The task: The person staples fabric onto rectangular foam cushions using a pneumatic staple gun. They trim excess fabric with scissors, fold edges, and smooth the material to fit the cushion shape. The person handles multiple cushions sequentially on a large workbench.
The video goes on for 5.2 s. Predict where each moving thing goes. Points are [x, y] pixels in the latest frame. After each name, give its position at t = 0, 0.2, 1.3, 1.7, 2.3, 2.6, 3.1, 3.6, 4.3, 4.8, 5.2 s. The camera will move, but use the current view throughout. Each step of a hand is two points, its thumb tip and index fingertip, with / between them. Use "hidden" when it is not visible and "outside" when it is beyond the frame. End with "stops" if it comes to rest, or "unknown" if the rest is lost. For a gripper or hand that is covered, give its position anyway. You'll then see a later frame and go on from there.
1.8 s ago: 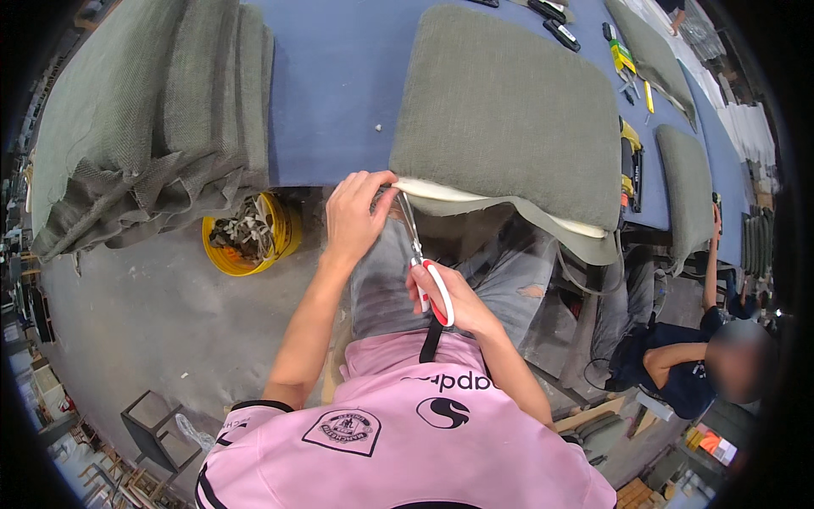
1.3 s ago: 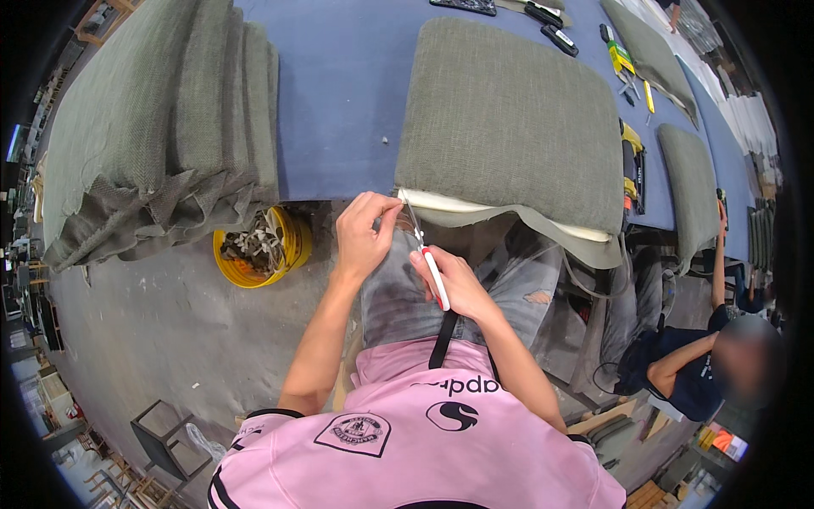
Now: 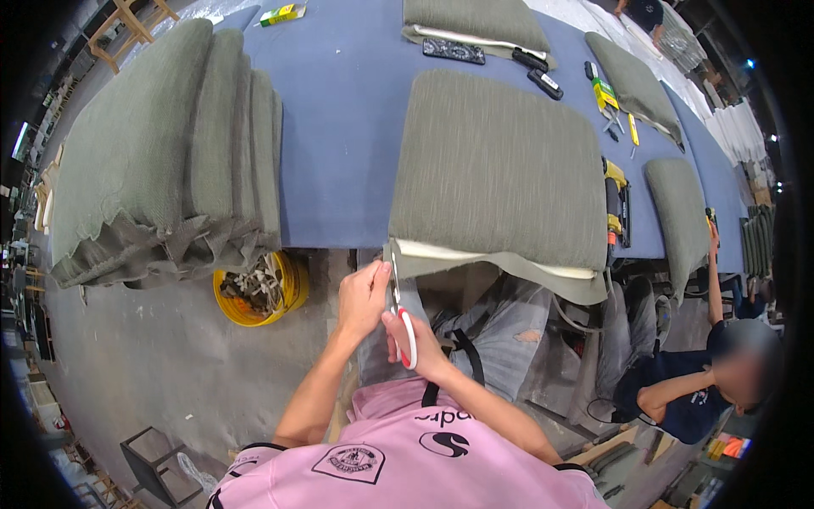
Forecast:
olive green fabric-covered cushion: [501, 176] [501, 176] [497, 180] [450, 150] [436, 183] [436, 183] [436, 183] [436, 183] [440, 177] stops
red and white scissors: [399, 312] [398, 306] [597, 299] [575, 231] [545, 331] [544, 327] [539, 327] [524, 360] [484, 341] [494, 331] [494, 334]
left hand: [385, 263]/[377, 281] [384, 265]/[376, 282] [394, 227]/[403, 234] [304, 203]/[307, 200] [338, 418]/[340, 426] [351, 409]/[351, 416] [290, 434]/[287, 446] [437, 350]/[421, 326] [522, 289]/[500, 291] [520, 295]/[496, 295] [516, 299]/[493, 302]
right hand: [385, 313]/[387, 333] [384, 307]/[386, 327] [579, 285]/[585, 296] [553, 231]/[571, 237] [530, 331]/[525, 333] [530, 328]/[528, 327] [520, 328]/[520, 331] [515, 346]/[508, 349] [491, 328]/[450, 340] [496, 321]/[461, 338] [500, 324]/[468, 342]

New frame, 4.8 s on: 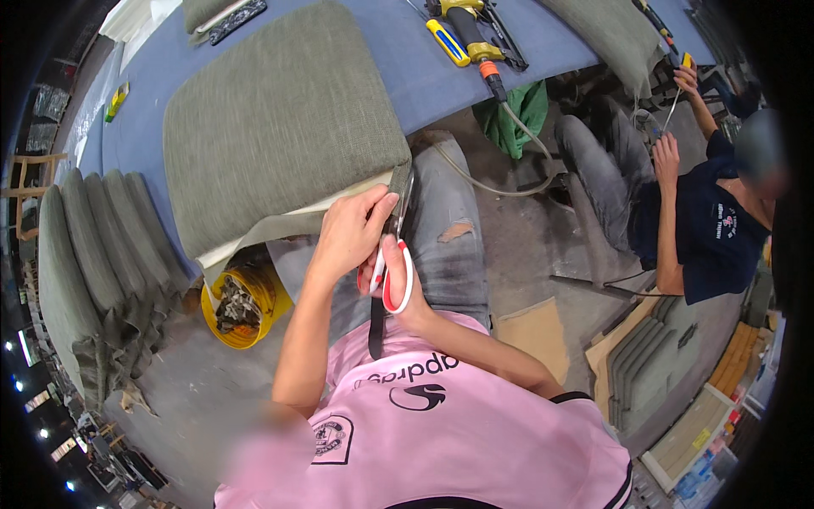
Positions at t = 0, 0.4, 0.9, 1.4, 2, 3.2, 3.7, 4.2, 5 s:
olive green fabric-covered cushion: [282, 130] [284, 129] [284, 132] [277, 137] [275, 152] [279, 159] stops
red and white scissors: [396, 248] [396, 251] [394, 253] [412, 292] [437, 245] [447, 284] [445, 284] [433, 293] [439, 271]
small olive fabric scrap: hidden hidden [390, 198] [363, 250] [361, 258] [360, 256] stops
left hand: [392, 197]/[370, 211] [391, 204]/[372, 219] [385, 210]/[366, 223] [355, 262]/[334, 272] [365, 279]/[349, 291] [369, 253]/[367, 246] [370, 245]/[366, 245] [355, 239]/[359, 245] [354, 244]/[358, 250]
right hand: [387, 237]/[366, 272] [391, 239]/[375, 272] [391, 243]/[375, 277] [396, 305]/[411, 315] [429, 267]/[458, 247] [435, 302]/[453, 308] [435, 305]/[452, 310] [420, 309]/[438, 317] [427, 292]/[463, 289]

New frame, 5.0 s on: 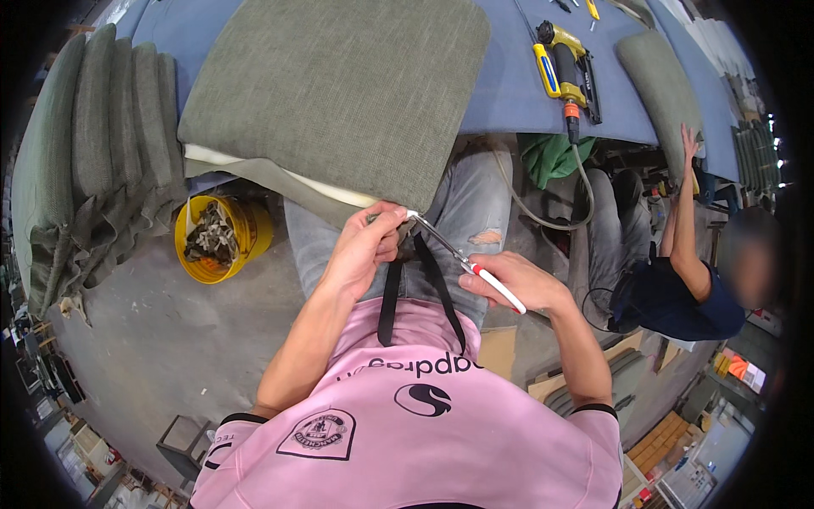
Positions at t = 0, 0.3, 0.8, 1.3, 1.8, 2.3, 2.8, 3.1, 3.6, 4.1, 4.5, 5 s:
olive green fabric-covered cushion: [337, 94] [337, 86] [335, 89] [334, 96] [334, 96] [350, 75] [409, 83] [409, 83] [409, 83] [389, 70] [393, 73] [387, 75]
red and white scissors: [471, 265] [468, 257] [467, 236] [470, 243] [459, 281] [503, 266] [533, 225] [524, 218] [526, 215] [578, 263] [661, 172] [650, 127]
small olive fabric scrap: [404, 220] [405, 215] [400, 221] [366, 237] [174, 261] hidden hidden hidden hidden hidden hidden hidden
left hand: [401, 211]/[401, 217] [401, 206]/[401, 213] [410, 215]/[410, 225] [359, 235]/[362, 241] [168, 256]/[175, 250] [344, 182]/[348, 218] [439, 230]/[439, 230] [373, 233]/[376, 231] [430, 237]/[432, 231] [517, 156]/[525, 153] [507, 190]/[515, 181] [518, 170]/[523, 161]
right hand: [458, 281]/[484, 289] [458, 274]/[486, 278] [463, 254]/[490, 242] [464, 269]/[488, 260] [456, 295]/[478, 291] [474, 279]/[470, 261] [485, 229]/[487, 242] [481, 222]/[484, 234] [474, 214]/[478, 224] [521, 248]/[519, 256] [587, 160]/[592, 165] [568, 112]/[572, 110]

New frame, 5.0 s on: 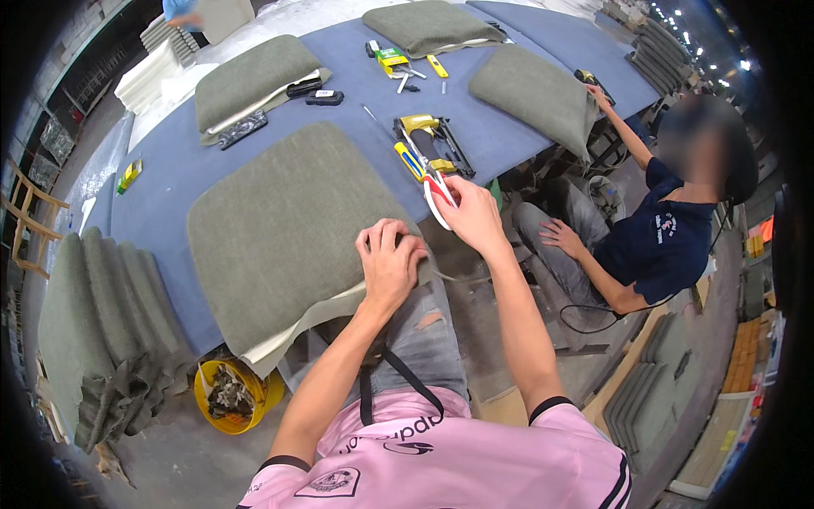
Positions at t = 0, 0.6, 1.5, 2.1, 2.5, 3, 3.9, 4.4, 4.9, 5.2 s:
olive green fabric-covered cushion: [299, 237] [300, 230] [235, 186] [195, 227] [206, 236] [198, 235] [196, 223] [193, 231] [197, 231] [221, 235]
red and white scissors: [432, 185] [401, 158] stops
left hand: [423, 259]/[422, 250] [379, 280]/[384, 273] [217, 108]/[184, 126] [328, 174]/[305, 138] [340, 198]/[296, 182] [339, 185]/[294, 191] [322, 185]/[271, 191] [331, 195]/[276, 216] [311, 154]/[274, 149] [335, 138]/[277, 168]
right hand: [431, 193]/[439, 187] [444, 257]/[445, 240] [333, 162]/[355, 108] [339, 163]/[346, 130] [343, 186]/[344, 158] [337, 175]/[337, 149] [321, 177]/[322, 152] [328, 186]/[329, 162] [348, 183]/[369, 119] [354, 180]/[350, 133]

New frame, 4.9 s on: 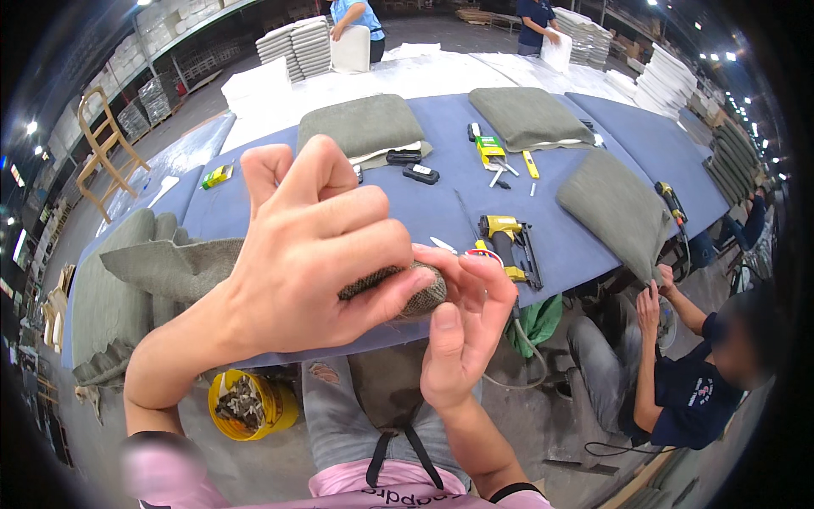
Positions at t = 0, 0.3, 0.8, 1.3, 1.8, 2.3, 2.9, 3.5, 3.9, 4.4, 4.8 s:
olive green fabric-covered cushion: [280, 286] [302, 296] [304, 320] [322, 304] [354, 285] [371, 275] [351, 245] [317, 240] [311, 238] [327, 240] [326, 242]
yellow and blue screwdriver: [481, 246] [481, 246] [481, 246] [481, 246] [481, 246] [485, 228] [492, 201] [544, 234] [552, 189] hidden [660, 36]
left hand: [406, 275]/[376, 265] [431, 268]/[373, 276] [432, 299]/[386, 313] [391, 327]/[339, 312] [396, 240]/[343, 259] [394, 205]/[332, 203] [406, 192]/[358, 191] [451, 192]/[397, 210] [448, 186]/[416, 218] [447, 181]/[445, 209] [450, 184]/[438, 220]
right hand: [431, 308]/[463, 255] [437, 306]/[444, 261] [401, 339]/[452, 303] [389, 327]/[410, 311] [412, 288]/[416, 249] [457, 238]/[467, 239] [511, 183]/[520, 174] [658, 267]/[638, 202] [693, 192]/[649, 129] [744, 86]/[688, 33] [695, 58]/[631, 13]

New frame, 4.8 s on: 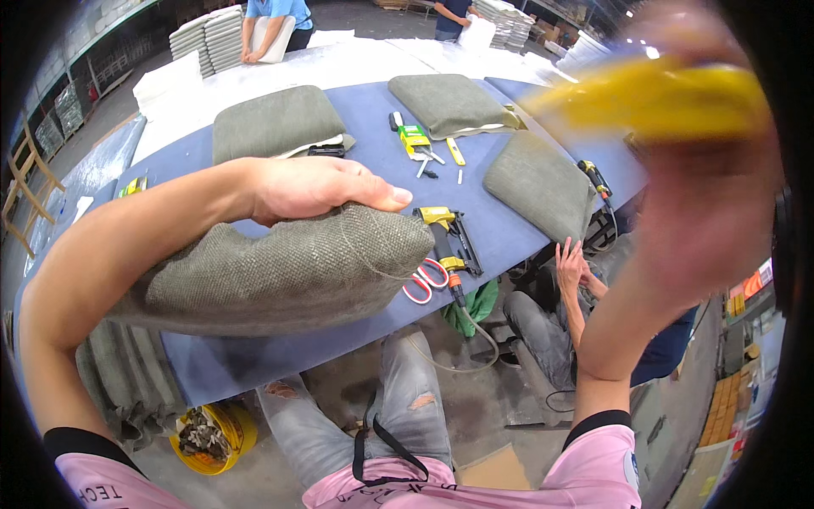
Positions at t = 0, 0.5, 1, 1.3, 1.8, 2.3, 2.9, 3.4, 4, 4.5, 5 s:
olive green fabric-covered cushion: [273, 274] [267, 296] [317, 361] [326, 374] [305, 356] [310, 356] [309, 351] [311, 344] [301, 343] stops
yellow and blue screwdriver: [674, 102] [458, 168] [372, 226] stops
yellow and black pneumatic staple gun: [445, 242] [443, 239] [442, 237] [442, 227] [475, 374] [441, 360] [440, 363] [437, 310] [450, 227] [456, 229] [458, 228]
left hand: [404, 195]/[390, 233] [363, 220]/[343, 244] [350, 430]/[307, 428] [417, 432]/[390, 421] [410, 319]/[392, 317] [406, 316]/[389, 315] [408, 317]/[396, 319] [404, 300]/[399, 300] [411, 314]/[413, 304] [415, 317]/[416, 307] [417, 318]/[419, 308]
right hand: [697, 127]/[645, 65] [445, 153]/[454, 131] [400, 233]/[412, 213] [440, 242]/[453, 220] [468, 388]/[476, 363] [435, 373]/[442, 338] [439, 367]/[441, 339] [434, 332]/[439, 307] [440, 240]/[451, 240] [446, 240]/[456, 233] [447, 241]/[456, 230]

